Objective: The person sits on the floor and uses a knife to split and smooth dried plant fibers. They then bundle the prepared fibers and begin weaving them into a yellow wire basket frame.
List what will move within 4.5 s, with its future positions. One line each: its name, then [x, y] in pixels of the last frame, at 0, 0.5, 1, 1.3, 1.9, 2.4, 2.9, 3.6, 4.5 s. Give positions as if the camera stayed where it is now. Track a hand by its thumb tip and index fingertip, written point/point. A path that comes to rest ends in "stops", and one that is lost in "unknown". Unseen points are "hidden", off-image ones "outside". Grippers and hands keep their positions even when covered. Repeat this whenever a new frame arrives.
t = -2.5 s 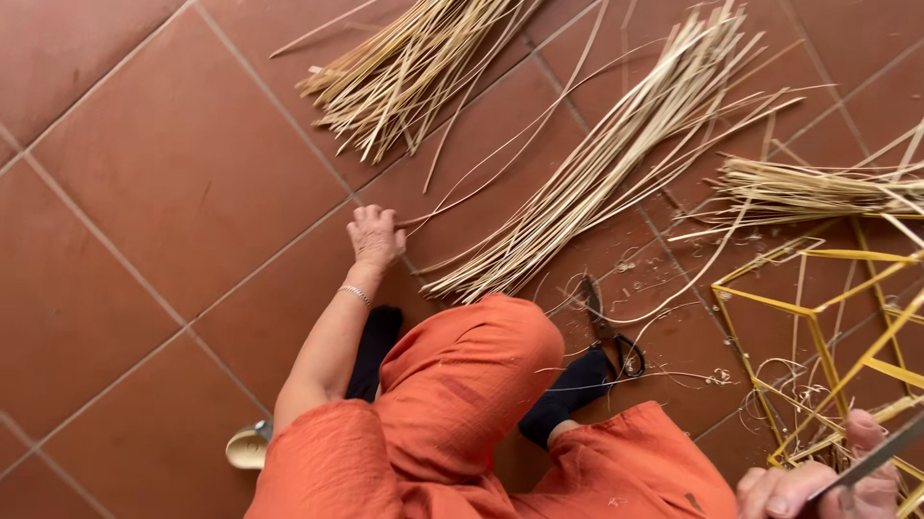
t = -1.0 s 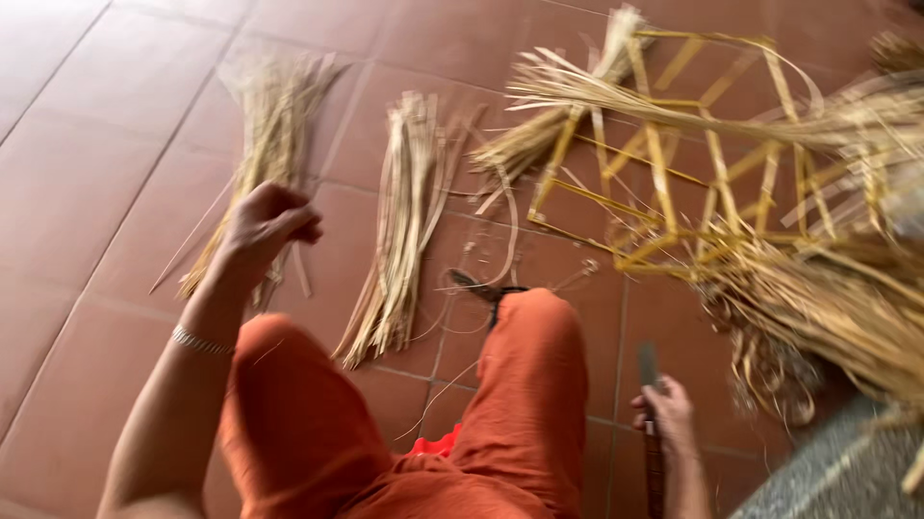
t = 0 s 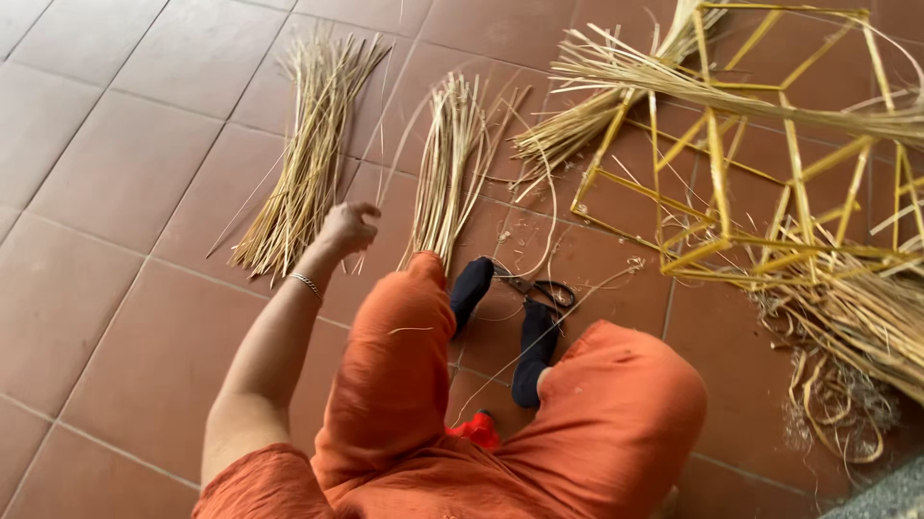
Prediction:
few loose thin fiber strips: [390, 156] [390, 187] [370, 184] [342, 153] [510, 152] [548, 165] [544, 165] [552, 179] [572, 162]
slim bundle of pale split fibers: [450, 170] [450, 170] [450, 170] [450, 170] [450, 170] [450, 170] [450, 170] [437, 181] [406, 173]
left hand: [370, 232]/[381, 216] [362, 287]/[369, 281] [352, 285]/[357, 279] [342, 237]/[344, 226] [490, 229]/[499, 222] [493, 249]/[492, 250] [510, 249]/[506, 248] [418, 237]/[407, 216] [400, 227]/[388, 226]
right hand: [665, 418]/[684, 422] [672, 325]/[677, 325] [662, 263]/[665, 256] [568, 286]/[570, 287] [552, 286]/[552, 282] [525, 253]/[522, 260] [514, 238]/[525, 242] [524, 254]/[529, 259] [542, 228]/[555, 224]

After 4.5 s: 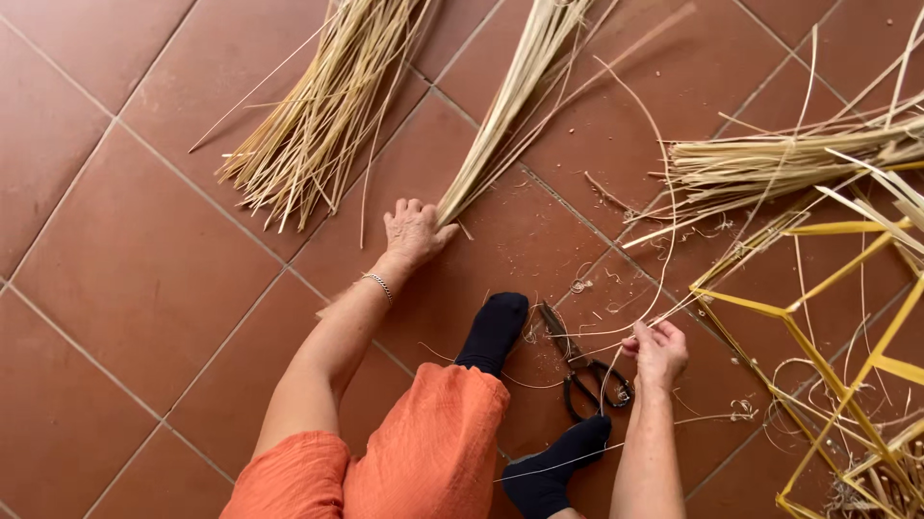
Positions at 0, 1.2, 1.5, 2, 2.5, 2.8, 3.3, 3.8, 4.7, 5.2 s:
long bundle of thin pale fiber strips: [888, 202] [888, 202] [888, 202] outside outside [878, 406] [807, 349] [678, 327] [616, 342] [606, 348]
yellow wire basket frame: [873, 389] [873, 389] [873, 389] outside outside outside [875, 430] [717, 430] [659, 421] [650, 459]
left hand: [448, 229]/[432, 219] [423, 261]/[426, 254] [476, 296]/[484, 286] [465, 398]/[476, 386] outside outside outside outside [679, 492]/[679, 487] [676, 507]/[676, 496]
right hand: [638, 323]/[657, 319] outside outside outside outside outside outside outside outside outside

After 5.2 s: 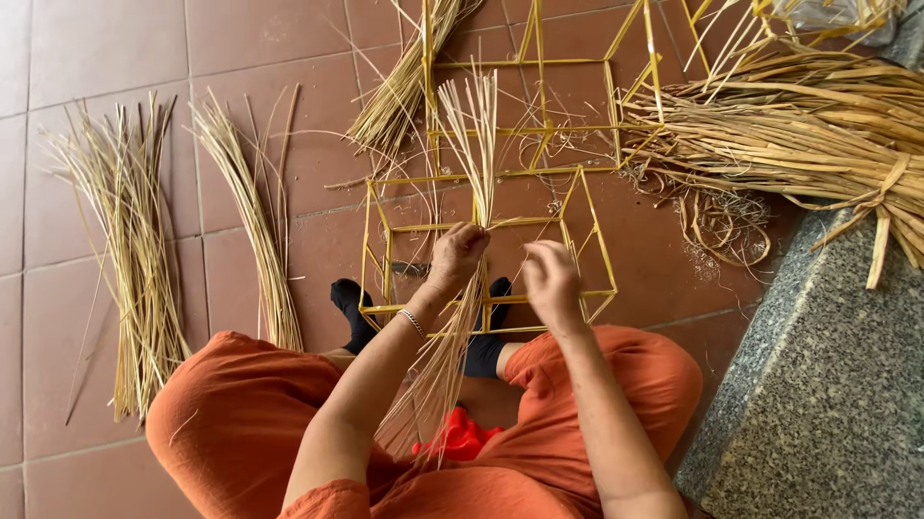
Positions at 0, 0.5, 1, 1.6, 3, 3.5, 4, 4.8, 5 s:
long bundle of thin pale fiber strips: [476, 252] [481, 251] [489, 258] [487, 250] [489, 264] [477, 257] [308, 181] outside [86, 322]
yellow wire basket frame: [488, 252] [488, 252] [488, 252] [488, 252] [488, 252] [488, 252] [495, 246] [541, 193] [548, 212]
left hand: [486, 238]/[484, 235] [481, 266]/[470, 255] [489, 265]/[486, 269] [490, 271]/[467, 234] [488, 269]/[481, 267] [484, 256]/[482, 263] [296, 172]/[329, 171] outside [63, 364]/[74, 349]
right hand: [530, 263]/[535, 242] [487, 229]/[488, 229] [488, 214]/[481, 224] [485, 239]/[477, 233] [506, 253]/[507, 254] [516, 274]/[529, 254] [485, 285]/[486, 282] [561, 285]/[568, 279] [549, 290]/[553, 282]

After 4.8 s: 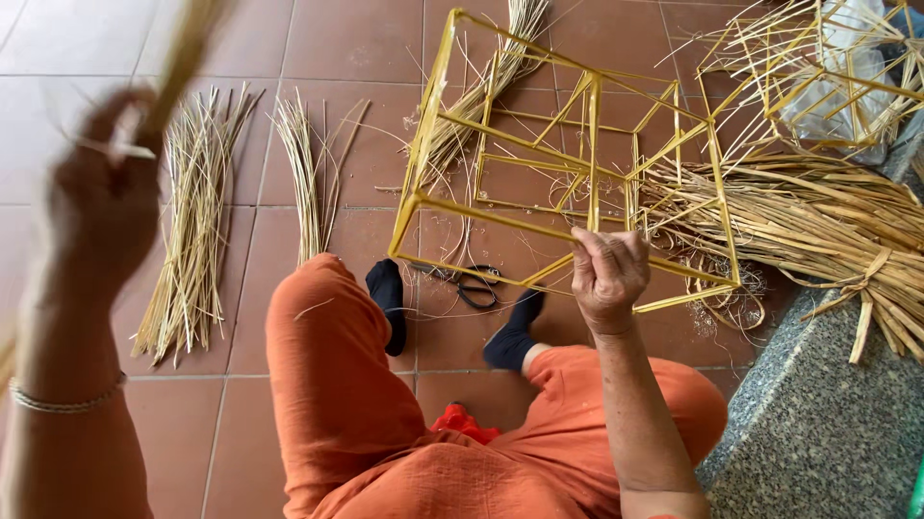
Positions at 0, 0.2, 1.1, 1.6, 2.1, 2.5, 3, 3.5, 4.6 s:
long bundle of thin pale fiber strips: [137, 144] [168, 246] [235, 306] [267, 270] [379, 244] [508, 274] [516, 322] [473, 317] [575, 204]
yellow wire basket frame: [563, 173] [567, 190] [575, 219] [550, 217] [555, 246] [557, 233] stops
left hand: [135, 152]/[140, 126] [174, 243]/[179, 239] [238, 329]/[245, 333] [265, 305]/[269, 301] [372, 279]/[376, 270] [474, 302]/[484, 278] [479, 333]/[490, 319] [406, 327]/[419, 311] [605, 165]/[620, 165]
right hand: [572, 236]/[578, 229] [562, 242]/[566, 234] [587, 277]/[593, 272] [549, 252]/[554, 244] [534, 297]/[536, 286] [555, 279]/[546, 264] [644, 285]/[639, 272] [734, 286]/[727, 278] [581, 289]/[572, 272]

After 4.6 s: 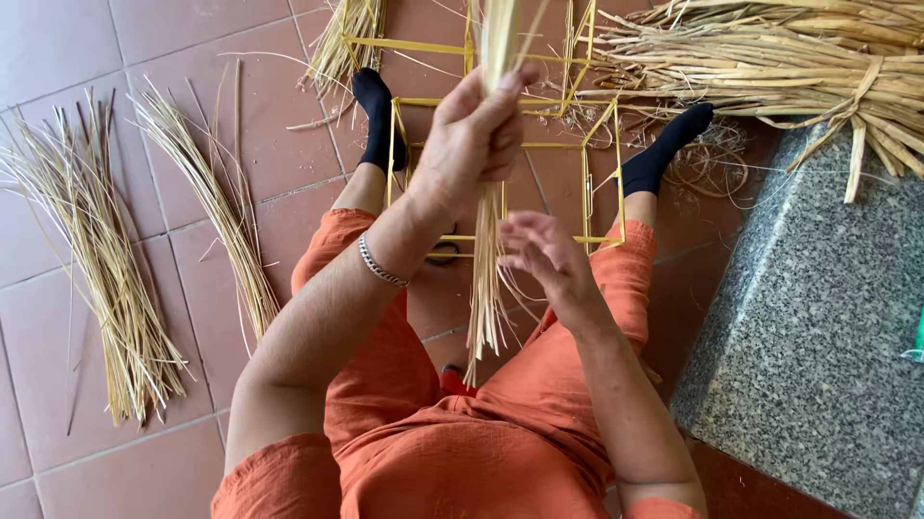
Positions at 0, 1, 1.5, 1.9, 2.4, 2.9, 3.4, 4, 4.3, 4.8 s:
long bundle of thin pale fiber strips: [491, 144] [367, 190] [369, 197] [360, 201] [350, 210] [354, 216] [368, 227] [360, 222] [362, 223] [368, 220]
left hand: [513, 79]/[536, 71] [321, 115]/[341, 110] [321, 126]/[337, 122] [305, 134]/[321, 124] [297, 141]/[310, 141] [300, 145]/[312, 142] [313, 148]/[327, 150] [308, 145]/[324, 141] [308, 147]/[324, 145] [315, 151]/[334, 150]
right hand: [527, 246]/[513, 224] [521, 299]/[522, 295] [491, 309]/[488, 298] [485, 311]/[486, 307] [509, 319]/[509, 316] [469, 335]/[469, 326] [464, 340]/[457, 334] [476, 327]/[479, 336] [454, 335]/[451, 325] [458, 319]/[455, 318]

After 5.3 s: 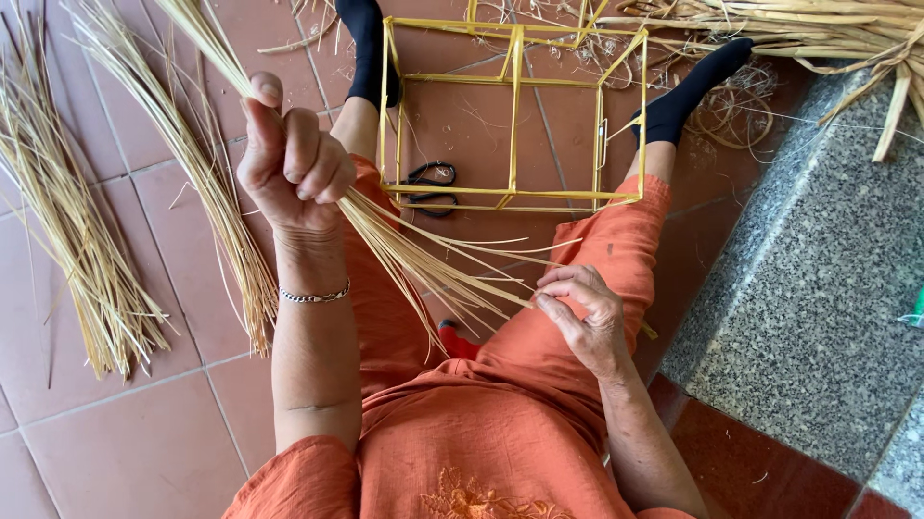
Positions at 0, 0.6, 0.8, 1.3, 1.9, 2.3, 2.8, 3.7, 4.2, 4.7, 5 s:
long bundle of thin pale fiber strips: [332, 187] [410, 172] [431, 159] [431, 126] [473, 101] [618, 102] [677, 336] [801, 264] stops
thick tied bundle of dried stalks: [808, 26] [808, 26] [808, 26] [808, 26] [808, 26] [808, 26] [808, 26] [808, 26] [808, 26] outside outside
left hand: [249, 106]/[277, 105] [351, 80]/[385, 70] [378, 70]/[407, 64] [369, 35]/[380, 41] outside/[435, 5] outside [602, 216]/[605, 196] [448, 184]/[456, 184] [424, 217]/[429, 215] [415, 227]/[417, 223] [429, 212]/[432, 206]
right hand: [540, 300]/[540, 298] [502, 296]/[525, 218] [485, 281]/[483, 246] [582, 282]/[585, 278] [605, 278]/[610, 277] [661, 353]/[668, 342] [671, 411]/[669, 416] [669, 275]/[679, 271] outside outside outside

